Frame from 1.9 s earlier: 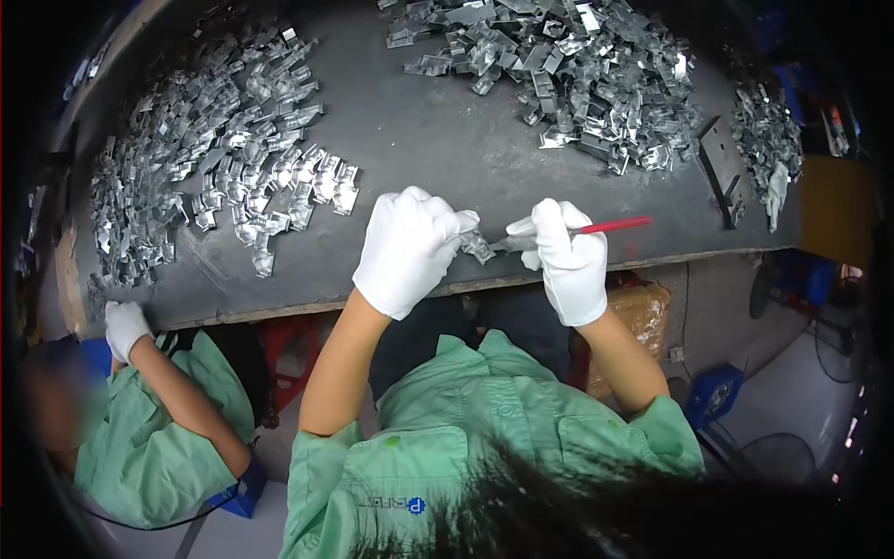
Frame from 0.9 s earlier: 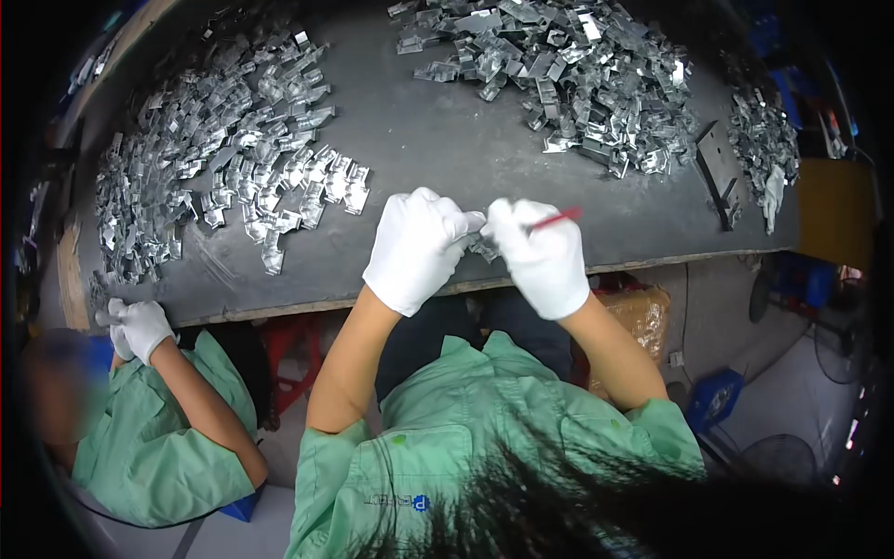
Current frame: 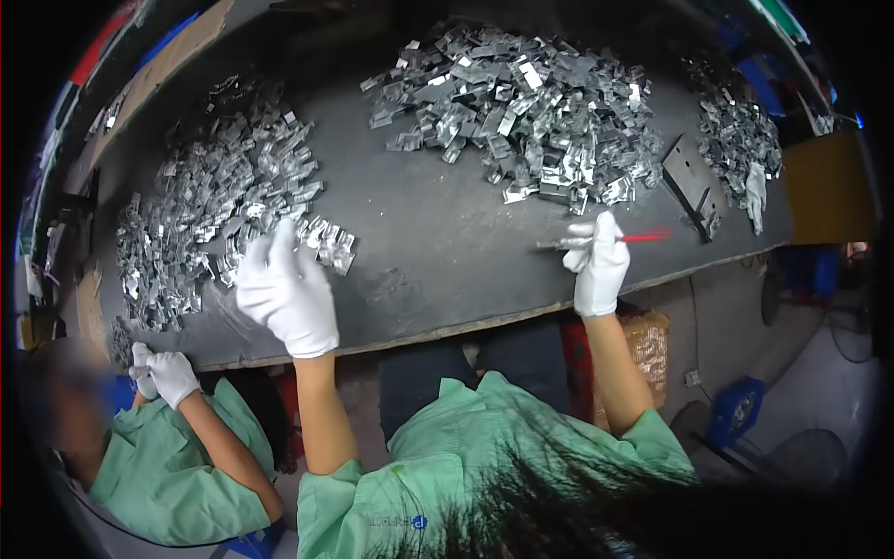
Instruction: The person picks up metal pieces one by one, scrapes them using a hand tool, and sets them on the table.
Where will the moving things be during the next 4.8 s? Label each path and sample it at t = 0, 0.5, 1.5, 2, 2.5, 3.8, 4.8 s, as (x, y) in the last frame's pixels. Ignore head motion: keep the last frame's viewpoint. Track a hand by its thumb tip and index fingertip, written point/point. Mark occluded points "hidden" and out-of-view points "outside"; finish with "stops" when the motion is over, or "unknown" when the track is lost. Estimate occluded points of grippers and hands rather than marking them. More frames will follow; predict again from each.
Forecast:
red-handled scraping tool: (601, 240) (596, 246) (505, 268) (493, 322) (520, 273) (447, 369) (484, 304)
small shiny metal piece: hidden (491, 218) (447, 292) stops
left hand: (319, 244)/(313, 224) (477, 217)/(471, 211) (432, 286)/(444, 276) stops
right hand: (600, 218)/(576, 227) (589, 222)/(567, 233) (479, 270)/(480, 281) (461, 296)/(465, 302) (491, 253)/(483, 271) (442, 324)/(460, 328) (458, 289)/(462, 293)

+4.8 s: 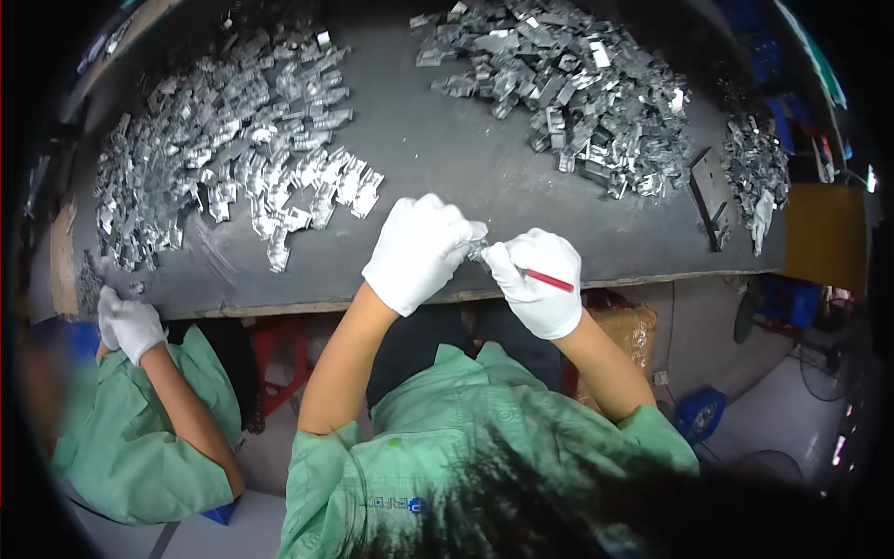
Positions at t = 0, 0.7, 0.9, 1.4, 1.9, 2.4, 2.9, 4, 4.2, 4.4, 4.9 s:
red-handled scraping tool: (525, 271) (623, 240) (616, 236) (613, 236) (552, 277) (527, 300) (541, 291) (565, 251) (558, 247) (481, 333) (558, 253)
small shiny metal piece: hidden hidden (525, 110) (498, 234) (478, 255) stops
left hand: (467, 243)/(478, 233) (557, 119)/(530, 95) (550, 118)/(521, 95) (486, 219)/(494, 201) (463, 246)/(481, 236) (463, 248)/(475, 237) (462, 247)/(476, 236) (461, 249)/(481, 236) stops
right hand: (498, 251)/(502, 256) (617, 213)/(597, 221) (609, 212)/(591, 220) (605, 211)/(585, 221) (513, 258)/(510, 266) (496, 271)/(503, 280) (510, 267)/(507, 273) (547, 224)/(528, 240) (524, 227)/(514, 245) (466, 286)/(480, 295) (518, 232)/(515, 243)

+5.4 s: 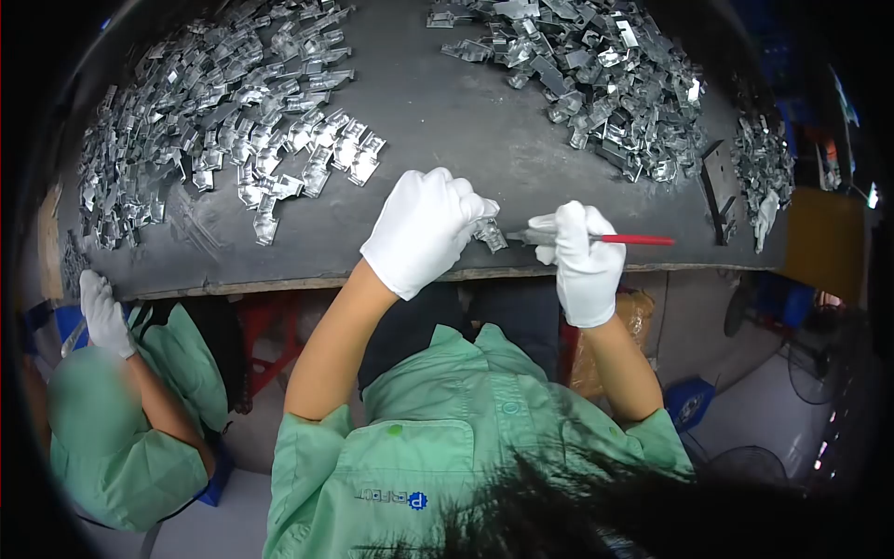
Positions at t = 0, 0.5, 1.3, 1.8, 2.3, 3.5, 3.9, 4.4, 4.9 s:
red-handled scraping tool: (587, 238) (579, 237) (650, 226) (639, 231) (627, 243) (583, 253) (572, 229) (522, 298) (571, 241)
small shiny metal piece: hidden hidden hidden (570, 133) (495, 224) (489, 237) stops
left hand: (471, 221)/(492, 208) (471, 222)/(489, 209) (339, 139)/(338, 109) (559, 147)/(547, 142) (492, 223)/(471, 215) (470, 227)/(481, 220) (469, 224)/(484, 216) (466, 226)/(486, 215) (466, 225)/(492, 211)
right hand: (542, 213)/(534, 225) (525, 224)/(532, 220) (658, 200)/(624, 205) (638, 203)/(618, 209) (625, 213)/(600, 220) (555, 220)/(546, 231) (551, 204)/(540, 222) (482, 264)/(495, 268) (517, 230)/(522, 243)

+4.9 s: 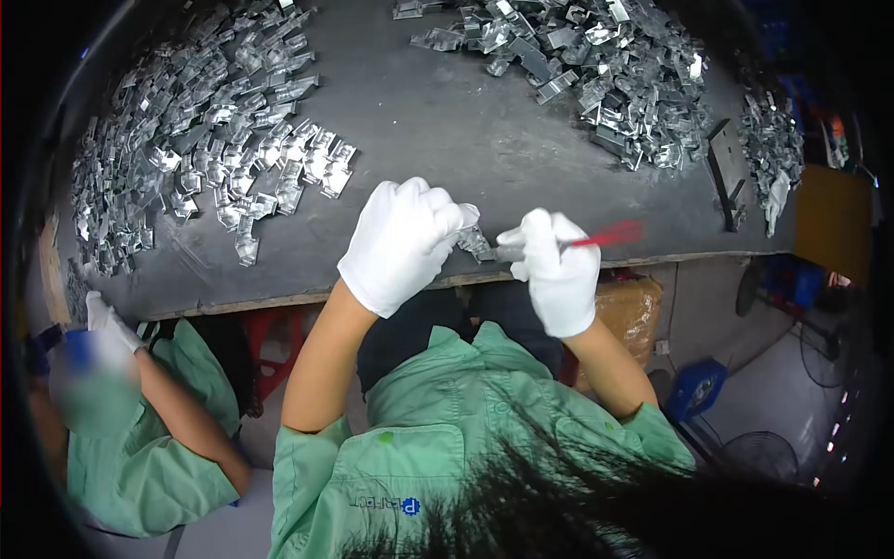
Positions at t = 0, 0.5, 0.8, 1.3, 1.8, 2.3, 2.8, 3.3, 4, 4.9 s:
red-handled scraping tool: (562, 245) (558, 237) (554, 212) (644, 215) (635, 213) (589, 264) (514, 302) (547, 274) (546, 247) (459, 334)
small shiny metal piece: (556, 87) (556, 87) (556, 87) (556, 87) (454, 199) (464, 236) stops
left hand: (449, 229)/(474, 215) (454, 232)/(469, 220) (455, 229)/(470, 220) (543, 115)/(539, 75) (449, 233)/(447, 194) (451, 227)/(457, 212) (443, 230)/(458, 218) (445, 231)/(447, 229) (447, 229)/(457, 216) (451, 227)/(463, 213)
right hand: (500, 235)/(507, 248) (499, 232)/(498, 236) (524, 193)/(513, 204) (645, 187)/(619, 190) (634, 184)/(611, 186) (565, 231)/(544, 245) (477, 259)/(494, 279) (497, 246)/(502, 257) (487, 234)/(498, 248) (443, 294)/(465, 289)

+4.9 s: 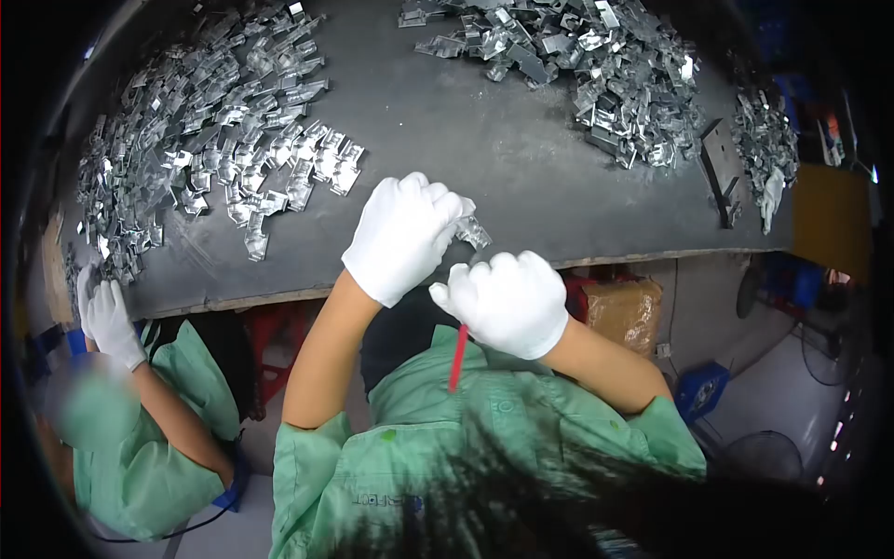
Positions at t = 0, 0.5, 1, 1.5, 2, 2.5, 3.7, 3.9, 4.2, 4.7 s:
red-handled scraping tool: (464, 324) (556, 228) (535, 237) (650, 211) (651, 215) (558, 251) (562, 222) (557, 223) (499, 311) (556, 222)
small shiny metal piece: hidden hidden hidden hidden (518, 184) (466, 231) stops
left hand: (455, 224)/(466, 210) (457, 222)/(464, 211) (454, 222)/(462, 211) (403, 125)/(372, 80) (505, 171)/(509, 159) (448, 223)/(467, 208) (446, 221)/(466, 209) stops
right hand: (448, 285)/(469, 281) (492, 220)/(502, 239) (492, 220)/(488, 224) (651, 185)/(628, 189) (648, 188)/(626, 193) (511, 231)/(512, 242) (543, 186)/(525, 206) (531, 192)/(518, 214) (458, 265)/(479, 271) (506, 206)/(504, 227)

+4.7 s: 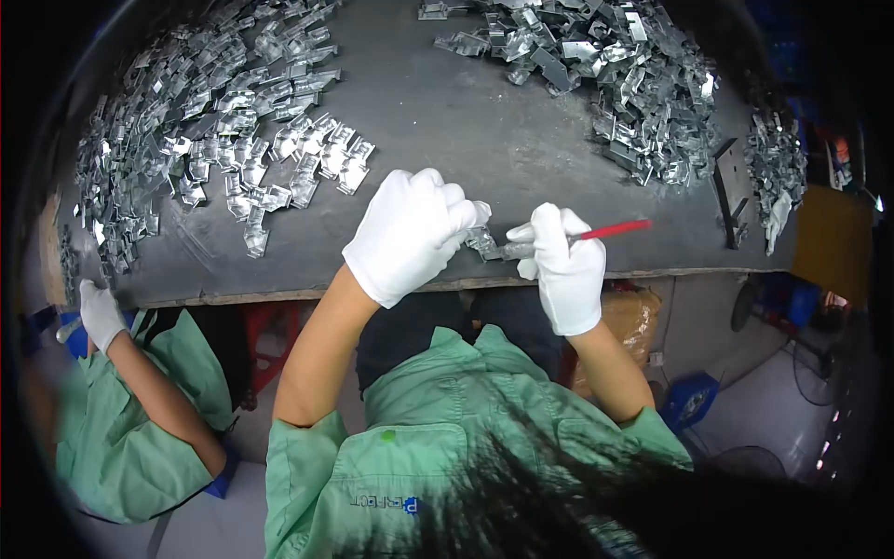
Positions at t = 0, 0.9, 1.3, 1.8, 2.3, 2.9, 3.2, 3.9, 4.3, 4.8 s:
red-handled scraping tool: (571, 239) (565, 218) (555, 283) (680, 226) (684, 255) (655, 265) (613, 282) (522, 320) (581, 278) (560, 238)
small shiny metal piece: (481, 239) (481, 239) (481, 239) (372, 170) hidden hidden hidden hidden hidden hidden
small shiny metal piece: hidden hidden hidden hidden (609, 168) (485, 236) (489, 252) (482, 244) stops
left hand: (457, 222)/(484, 213) (465, 226)/(477, 216) (457, 224)/(484, 216) (361, 179)/(365, 153) (565, 210)/(573, 159) (480, 256)/(480, 214) (464, 246)/(487, 221) (464, 232)/(476, 226) stops
right hand: (522, 219)/(517, 240) (514, 206)/(511, 222) (510, 258)/(512, 261) (661, 185)/(634, 188) (674, 224)/(650, 214) (651, 235)/(618, 232) (600, 250)/(567, 257) (490, 271)/(500, 278) (538, 249)/(531, 257) (540, 238)/(533, 250)

